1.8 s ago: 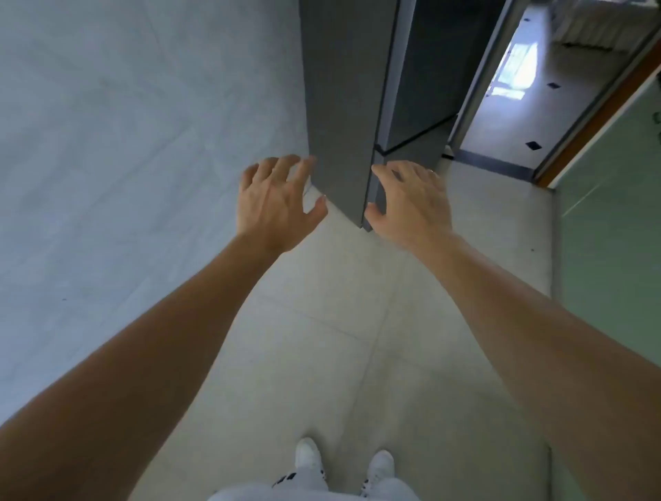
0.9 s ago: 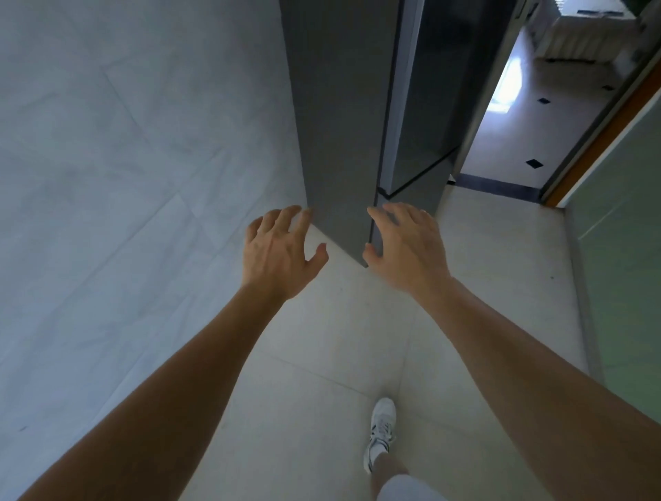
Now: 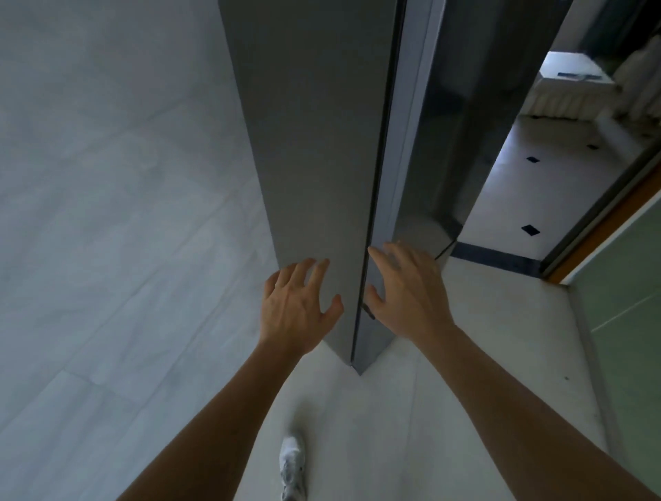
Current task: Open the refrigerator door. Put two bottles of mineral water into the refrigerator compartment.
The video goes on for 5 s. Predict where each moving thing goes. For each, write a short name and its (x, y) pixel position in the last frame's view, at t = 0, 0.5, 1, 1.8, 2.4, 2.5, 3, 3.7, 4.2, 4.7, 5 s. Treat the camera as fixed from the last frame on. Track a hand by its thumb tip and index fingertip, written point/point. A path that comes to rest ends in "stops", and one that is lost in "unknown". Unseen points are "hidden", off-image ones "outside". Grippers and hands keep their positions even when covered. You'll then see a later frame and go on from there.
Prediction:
gray upper refrigerator door: (460, 124) (460, 124) outside outside (525, 18) (539, 35) (629, 77) outside outside stops
left hand: (340, 295)/(324, 263) (366, 175)/(365, 137) (391, 172)/(402, 122) (403, 179)/(410, 117) (449, 204)/(476, 138) (462, 204)/(496, 143) (509, 168)/(544, 121) (561, 156)/(599, 116) (612, 153)/(638, 114) outside outside
right hand: (372, 286)/(380, 254) (373, 119)/(377, 86) (383, 60)/outside (390, 76)/(408, 7) (471, 91)/(491, 38) (498, 97)/(518, 43) (617, 145)/outside (627, 191)/outside outside outside outside

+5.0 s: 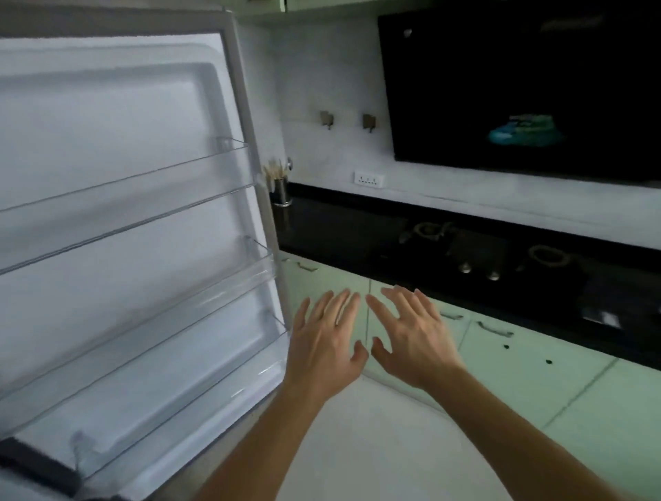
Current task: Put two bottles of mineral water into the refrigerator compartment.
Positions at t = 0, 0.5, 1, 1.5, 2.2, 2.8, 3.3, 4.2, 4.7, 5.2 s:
left hand: (364, 344)/(354, 297) (520, 433)/(526, 386) outside outside outside outside outside outside outside outside
right hand: (373, 344)/(373, 300) (596, 489)/(623, 441) outside outside outside outside outside outside outside outside

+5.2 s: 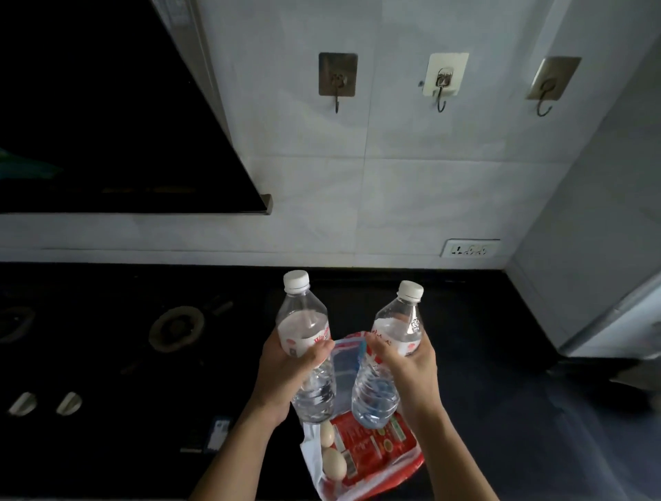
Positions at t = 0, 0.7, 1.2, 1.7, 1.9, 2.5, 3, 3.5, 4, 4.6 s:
clear white-capped water bottle: (307, 348) (211, 472) hidden hidden hidden hidden hidden hidden hidden hidden
clear white-capped water bottle: (389, 353) (303, 409) outside hidden hidden hidden hidden hidden hidden hidden
left hand: (330, 350)/(318, 330) (241, 444)/(211, 434) outside unknown
right hand: (365, 341)/(383, 329) (271, 417)/(280, 387) outside unknown

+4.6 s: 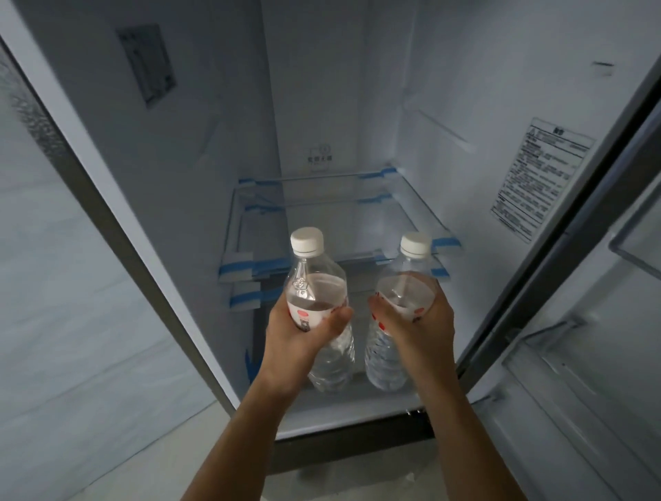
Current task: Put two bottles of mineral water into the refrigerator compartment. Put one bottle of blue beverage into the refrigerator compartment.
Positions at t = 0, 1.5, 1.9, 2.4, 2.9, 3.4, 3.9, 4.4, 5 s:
clear white-capped water bottle: (319, 312) (284, 179) (285, 183) (291, 155) (296, 149) (294, 154) (294, 154) (294, 154) hidden
clear white-capped water bottle: (400, 311) (351, 176) (350, 178) (346, 152) (343, 146) (342, 149) (342, 149) (342, 149) hidden
left hand: (348, 313)/(333, 294) (313, 182)/(283, 168) (309, 233)/(288, 212) (311, 202)/(287, 182) (315, 199)/(290, 176) (323, 232)/(312, 210) (351, 310)/(346, 278) (425, 451)/(421, 401) outside
right hand: (400, 278)/(440, 265) (326, 173)/(354, 153) (325, 236)/(356, 196) (326, 199)/(353, 173) (324, 195)/(349, 170) (350, 229)/(363, 213) (365, 298)/(382, 271) (439, 451)/(463, 422) outside

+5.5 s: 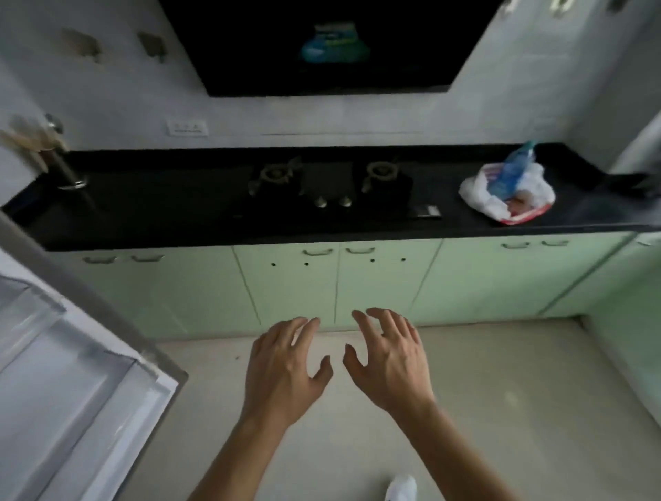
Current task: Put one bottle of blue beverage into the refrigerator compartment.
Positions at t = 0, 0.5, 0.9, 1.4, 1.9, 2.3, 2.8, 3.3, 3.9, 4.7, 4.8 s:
blue beverage bottle: (512, 172) (512, 172) (512, 172) (512, 172) (512, 172) (512, 172) (512, 172) (516, 174) (537, 147) (551, 155) (549, 155)
left hand: (326, 360)/(314, 327) (536, 384)/(514, 346) outside/(630, 372) (621, 310)/(596, 293) (581, 221)/(566, 210) (551, 194)/(538, 188) (543, 177)/(517, 161) (533, 175)/(511, 162) (555, 141)/(532, 137) (577, 143)/(557, 128) (577, 142)/(559, 126)
right hand: (349, 351)/(360, 320) (560, 394)/(573, 369) outside (643, 319)/(648, 305) (601, 225)/(607, 218) (568, 203)/(569, 197) (545, 195)/(536, 189) (545, 197)/(536, 193) (540, 183)/(535, 183) (563, 158)/(542, 152) (560, 159)/(538, 155)

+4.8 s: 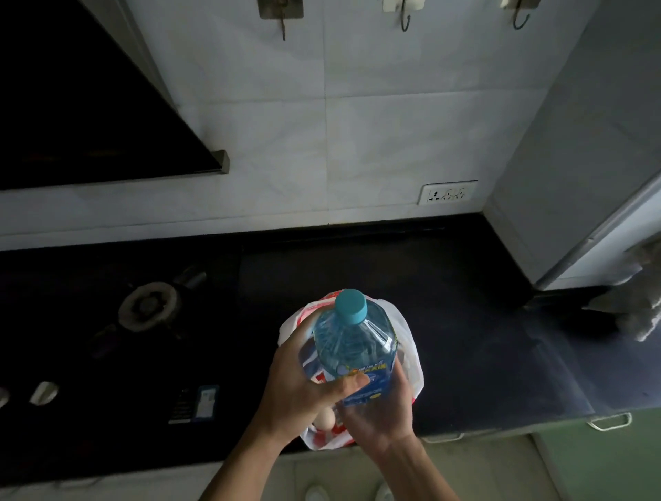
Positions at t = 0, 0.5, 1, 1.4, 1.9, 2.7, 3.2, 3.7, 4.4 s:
blue beverage bottle: (354, 347) (330, 395) outside outside hidden hidden hidden hidden hidden
left hand: (364, 383)/(343, 315) (367, 441)/(309, 378) outside unknown
right hand: (384, 345)/(342, 334) (356, 375)/(309, 384) outside outside unknown

